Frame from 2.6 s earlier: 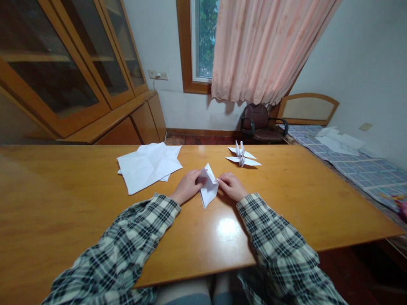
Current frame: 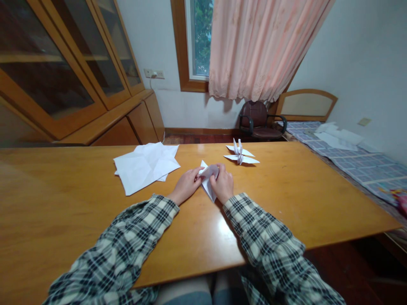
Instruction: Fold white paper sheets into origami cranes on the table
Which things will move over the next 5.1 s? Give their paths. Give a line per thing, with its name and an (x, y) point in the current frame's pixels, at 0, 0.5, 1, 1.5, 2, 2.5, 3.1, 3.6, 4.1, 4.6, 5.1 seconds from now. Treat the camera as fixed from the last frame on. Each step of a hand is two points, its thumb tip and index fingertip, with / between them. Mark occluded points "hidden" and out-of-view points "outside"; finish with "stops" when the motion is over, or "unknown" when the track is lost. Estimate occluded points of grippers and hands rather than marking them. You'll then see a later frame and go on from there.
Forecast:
right hand: (215, 175)/(216, 167) (218, 175)/(218, 166) (217, 173)/(217, 166) (214, 176)/(211, 170) (212, 177)/(210, 172) (210, 178)/(208, 174) (209, 175)/(209, 170) (212, 178)/(208, 170) (210, 178)/(208, 173) (210, 178)/(208, 173) (216, 174)/(213, 172)

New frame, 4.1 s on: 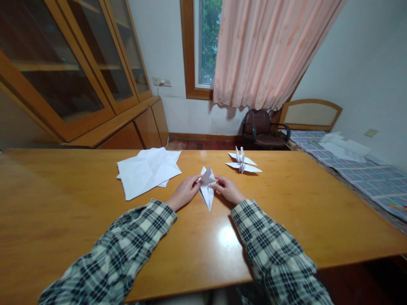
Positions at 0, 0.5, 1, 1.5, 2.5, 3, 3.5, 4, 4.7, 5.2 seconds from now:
left hand: (201, 183)/(205, 178) (202, 183)/(205, 179) (202, 183)/(205, 178) (202, 183)/(205, 179) (201, 184)/(205, 179) (201, 185)/(204, 178) (201, 185)/(204, 178) (201, 185)/(205, 178) (203, 184)/(197, 175) (203, 186)/(200, 180)
right hand: (211, 185)/(209, 180) (211, 186)/(209, 180) (217, 182)/(214, 179) (215, 182)/(217, 184) (213, 182)/(215, 183) (209, 185)/(213, 185) (212, 183)/(212, 185) (211, 183)/(211, 185) (208, 187)/(211, 189) (208, 187)/(211, 189)

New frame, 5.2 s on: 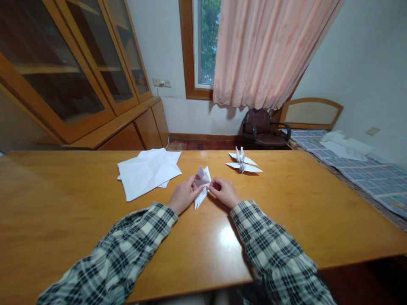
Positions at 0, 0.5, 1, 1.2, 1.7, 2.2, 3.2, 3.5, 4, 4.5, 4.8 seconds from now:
left hand: (204, 187)/(201, 180) (202, 186)/(201, 183) (200, 185)/(203, 183) (200, 184)/(203, 183) (202, 186)/(204, 184) (202, 187)/(198, 181) (205, 192)/(209, 193) (206, 192)/(210, 191) (202, 188)/(203, 180) (201, 186)/(204, 185) (200, 185)/(200, 187)
right hand: (208, 187)/(211, 189) (206, 190)/(208, 191) (209, 188)/(208, 184) (209, 189)/(207, 184) (208, 187)/(208, 181) (211, 185)/(211, 180) (216, 184)/(215, 181) (215, 183)/(214, 180) (216, 184)/(212, 182) (215, 185)/(212, 185) (214, 185)/(213, 185)

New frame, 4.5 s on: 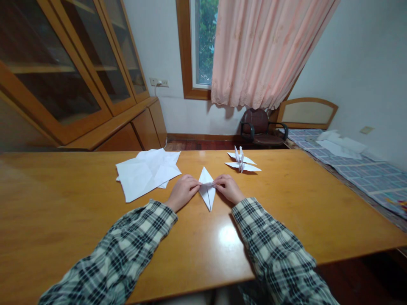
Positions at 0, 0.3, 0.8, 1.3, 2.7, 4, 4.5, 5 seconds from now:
left hand: (200, 186)/(203, 185) (200, 185)/(199, 187) (199, 184)/(196, 187) (199, 185)/(198, 181) (201, 187)/(206, 179) (202, 185)/(205, 177) (210, 195)/(206, 178) (210, 207)/(206, 178)
right hand: (214, 185)/(211, 184) (214, 184)/(213, 185) (214, 183)/(216, 186) (214, 184)/(216, 183) (210, 187)/(207, 183) (207, 181)/(204, 176) stops

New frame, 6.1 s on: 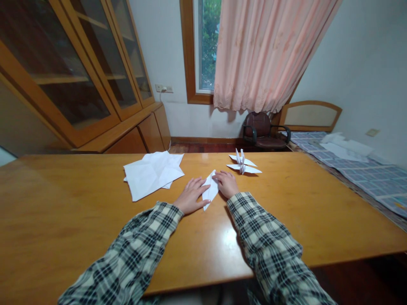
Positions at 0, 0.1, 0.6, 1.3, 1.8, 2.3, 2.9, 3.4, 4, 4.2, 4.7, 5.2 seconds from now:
left hand: (209, 202)/(211, 186) (208, 200)/(212, 189) (204, 196)/(212, 191) (210, 196)/(210, 186) (209, 196)/(211, 187) (209, 196)/(208, 191) (209, 196)/(208, 193) (210, 192)/(207, 192) (208, 189)/(205, 190) (207, 189)/(205, 189) (206, 188)/(207, 186) (203, 189)/(210, 188)
right hand: (218, 180)/(211, 178) (219, 180)/(213, 178) (221, 182)/(216, 178) (221, 188)/(220, 184) (215, 192)/(212, 190) (214, 193)/(212, 191) (214, 193)/(214, 193) (215, 191)/(214, 191) (214, 188)/(215, 189) (213, 187)/(215, 189) (213, 187)/(217, 188) (214, 188)/(216, 185)

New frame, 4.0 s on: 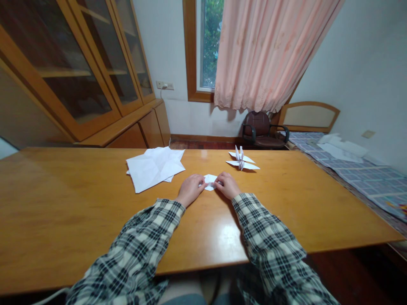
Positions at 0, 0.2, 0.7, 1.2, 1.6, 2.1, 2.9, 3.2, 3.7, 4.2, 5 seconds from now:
left hand: (208, 183)/(205, 185) (207, 183)/(205, 183) (206, 183)/(207, 181) (204, 184)/(210, 183) (204, 184)/(210, 183) (201, 184)/(210, 184) (208, 183)/(206, 183) (209, 182)/(206, 176) (209, 182)/(208, 174) (208, 183)/(210, 176) (207, 182)/(210, 181)
right hand: (214, 183)/(215, 184) (213, 182)/(215, 184) (213, 182)/(216, 183) (214, 182)/(216, 180) (213, 182)/(216, 179) (220, 183)/(215, 180) (213, 182)/(214, 176) (213, 182)/(214, 176) (214, 180)/(214, 176) (216, 180)/(211, 176) (216, 182)/(212, 180)

